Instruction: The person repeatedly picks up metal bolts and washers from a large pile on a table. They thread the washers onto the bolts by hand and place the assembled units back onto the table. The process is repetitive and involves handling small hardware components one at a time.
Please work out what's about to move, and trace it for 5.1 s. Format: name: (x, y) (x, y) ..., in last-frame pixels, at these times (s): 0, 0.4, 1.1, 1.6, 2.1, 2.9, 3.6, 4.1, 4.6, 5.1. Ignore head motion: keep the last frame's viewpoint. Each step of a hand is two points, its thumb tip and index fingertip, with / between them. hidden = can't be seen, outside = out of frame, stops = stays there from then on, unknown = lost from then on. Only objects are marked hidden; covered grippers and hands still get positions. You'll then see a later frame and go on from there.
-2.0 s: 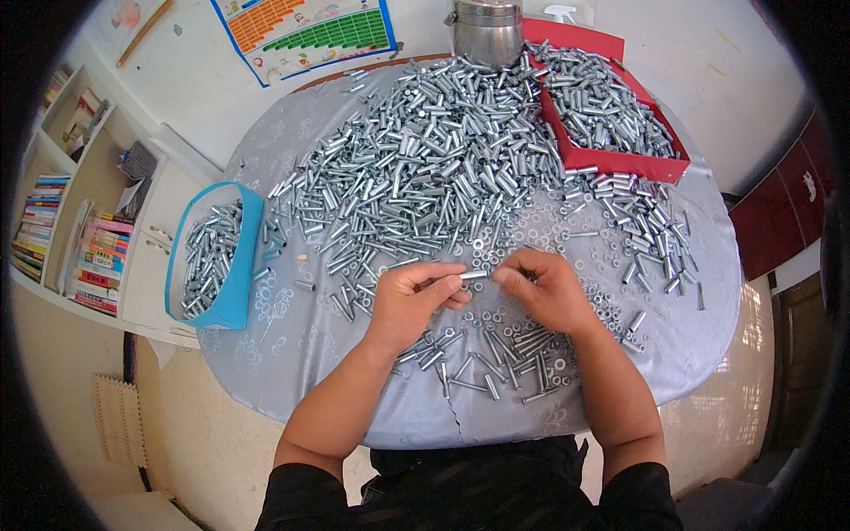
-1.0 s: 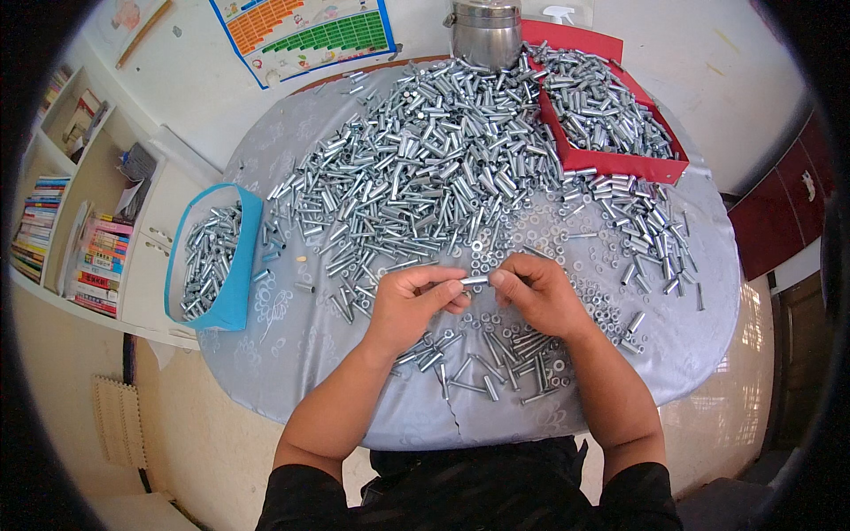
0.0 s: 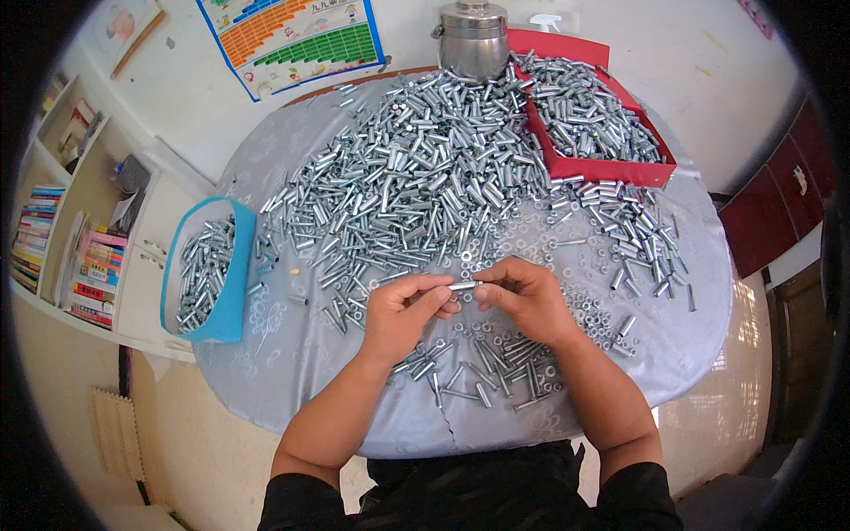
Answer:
silver threaded bolt: hidden hidden hidden hidden (416, 284) (430, 277) (434, 277) (431, 267) (468, 242) (469, 265)
left hand: (442, 290)/(450, 280) (410, 270)/(416, 258) (406, 268)/(409, 257) (393, 299)/(399, 290) (400, 291)/(399, 284) (416, 279)/(416, 274) (420, 279)/(420, 273) (413, 267)/(417, 261) (443, 246)/(442, 237) (448, 266)/(446, 256)
right hand: (480, 291)/(477, 284) (496, 303)/(493, 304) (550, 227)/(532, 232) (554, 226)/(538, 233) (555, 226)/(539, 231) (501, 246)/(504, 218) (491, 228)/(496, 211) (521, 301)/(506, 274) (532, 263)/(536, 256) (516, 273)/(517, 259)

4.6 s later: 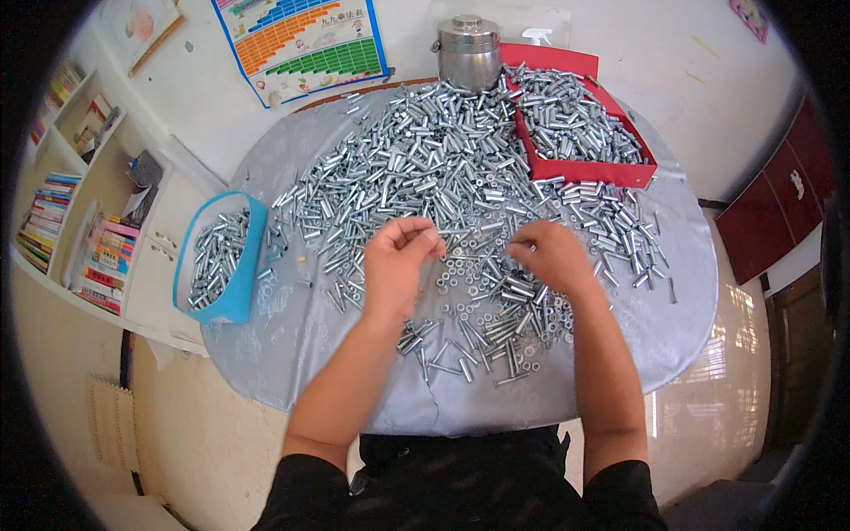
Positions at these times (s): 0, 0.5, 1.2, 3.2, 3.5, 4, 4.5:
silver threaded bolt: (452, 232) (453, 254) (455, 256) (440, 245) stops
silver metal sleeve: hidden hidden (481, 257) (446, 245) stops
left hand: (429, 236)/(429, 228) (435, 255)/(434, 247) (440, 259)/(439, 250) (429, 250)/(433, 242) stops
right hand: (511, 254)/(516, 248) (495, 262)/(496, 249) (492, 267)/(484, 251) (480, 298)/(481, 286) (479, 298)/(478, 289) (480, 296)/(478, 285) (484, 291)/(473, 281)

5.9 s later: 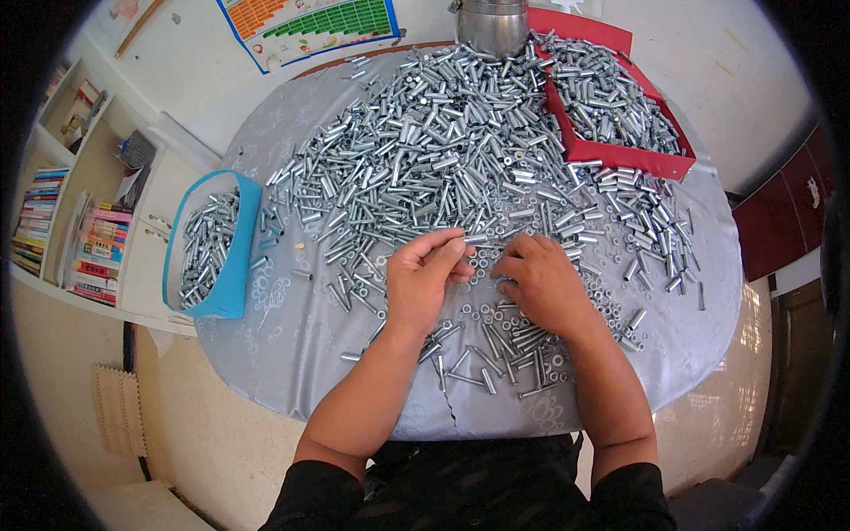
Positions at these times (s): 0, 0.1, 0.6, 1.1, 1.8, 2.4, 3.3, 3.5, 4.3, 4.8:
silver threaded bolt: hidden (471, 239) (483, 247) (488, 250) (485, 246) (489, 249) (468, 232) (472, 236) (487, 246) (475, 240)
silver metal sleeve: hidden (477, 239) (487, 247) (491, 250) (489, 246) (493, 247) (472, 231) (476, 235) (491, 246) (479, 239)
right hand: (509, 290)/(502, 276) (509, 289)/(504, 276) (516, 255)/(522, 248) (512, 260)/(517, 250) (514, 256)/(518, 247) (517, 248)/(518, 244) (503, 286)/(498, 277) (501, 289)/(498, 279) (515, 252)/(515, 244) (507, 258)/(510, 244)

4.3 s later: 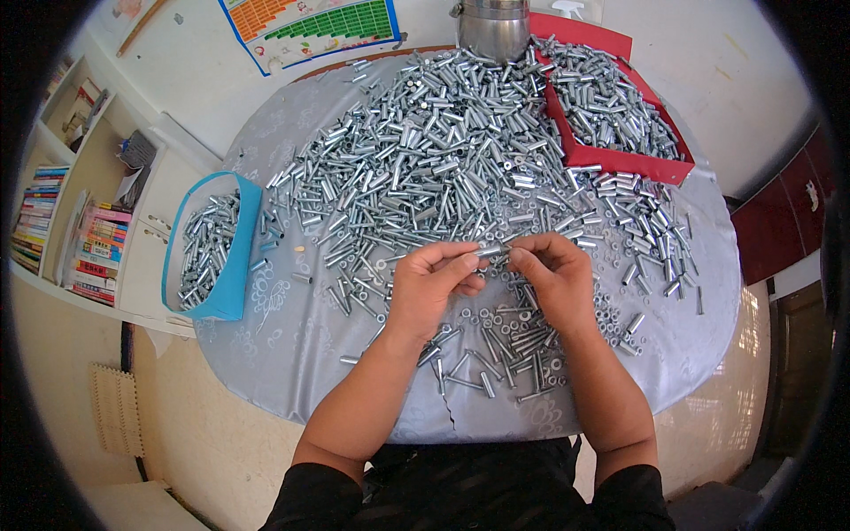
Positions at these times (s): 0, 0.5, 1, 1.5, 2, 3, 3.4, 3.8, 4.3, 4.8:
right hand: (514, 256)/(514, 249) (506, 263)/(509, 249) (500, 271)/(501, 254) (512, 258)/(512, 243) (515, 266)/(515, 252) (518, 253)/(518, 263) (514, 263)/(516, 261) (515, 266)/(517, 263) (513, 269)/(515, 267) (510, 271)/(513, 259)

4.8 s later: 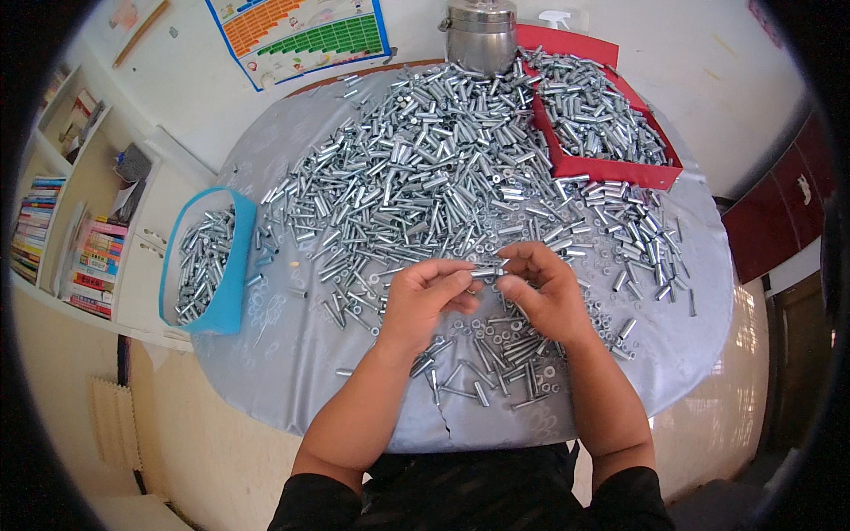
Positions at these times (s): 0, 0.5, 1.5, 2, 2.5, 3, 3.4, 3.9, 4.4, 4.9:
silver threaded bolt: hidden hidden hidden hidden (466, 278) (465, 260) (471, 261) (477, 265) (481, 273) (451, 249)
silver metal sleeve: (509, 230) (509, 230) (509, 230) (509, 230) (509, 230) (509, 230) (509, 230) (511, 256) (489, 271) (457, 247)
left hand: (462, 275)/(470, 266) (467, 278)/(475, 267) (417, 249)/(420, 241) (468, 284)/(474, 260) (461, 287)/(459, 275) (453, 270)/(450, 261) (458, 274)/(455, 265) (461, 276)/(458, 269) (468, 281)/(472, 262) (441, 258)/(444, 247)
right hand: (500, 282)/(503, 270) (499, 277)/(497, 270) (547, 239)/(532, 245) (550, 233)/(537, 246) (556, 230)/(543, 242) (535, 264)/(540, 252) (536, 253)/(533, 233) (521, 262)/(518, 245) (508, 276)/(507, 264) (514, 279)/(515, 271)

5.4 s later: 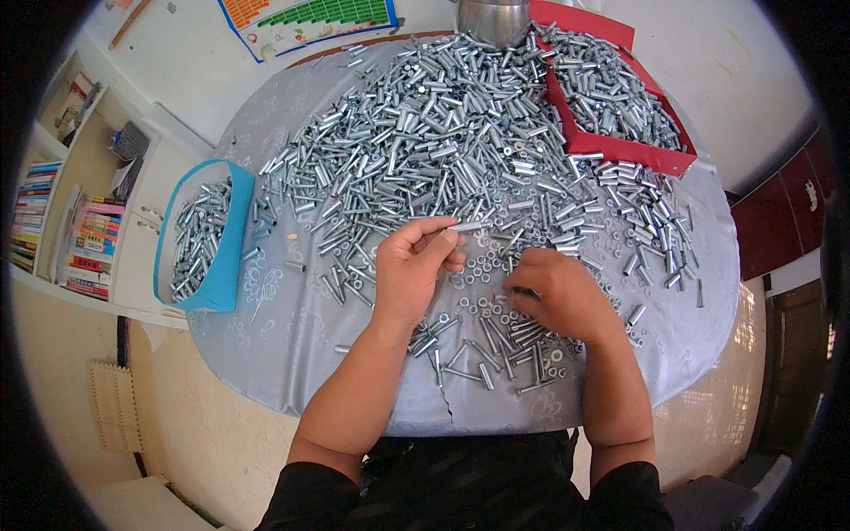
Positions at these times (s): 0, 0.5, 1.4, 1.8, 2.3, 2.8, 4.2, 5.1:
silver threaded bolt: (464, 227) (464, 229) (485, 246) (495, 251) (460, 225) (463, 226) (482, 238) (456, 222)
silver metal sleeve: (467, 227) (469, 227) (489, 246) (499, 250) (464, 224) (467, 225) (485, 237) (459, 221)
left hand: (450, 235)/(455, 223) (452, 236)/(456, 223) (469, 251)/(478, 240) (478, 258)/(489, 247) (444, 232)/(453, 220) (446, 233)/(455, 221) (463, 243)/(471, 232) (439, 231)/(449, 217)
right hand: (522, 294)/(516, 280) (512, 302)/(509, 293) (514, 255)/(518, 243) (513, 258)/(515, 241) (525, 249)/(530, 240) (496, 262)/(496, 252) (516, 235)/(517, 234) (496, 278)/(496, 266)

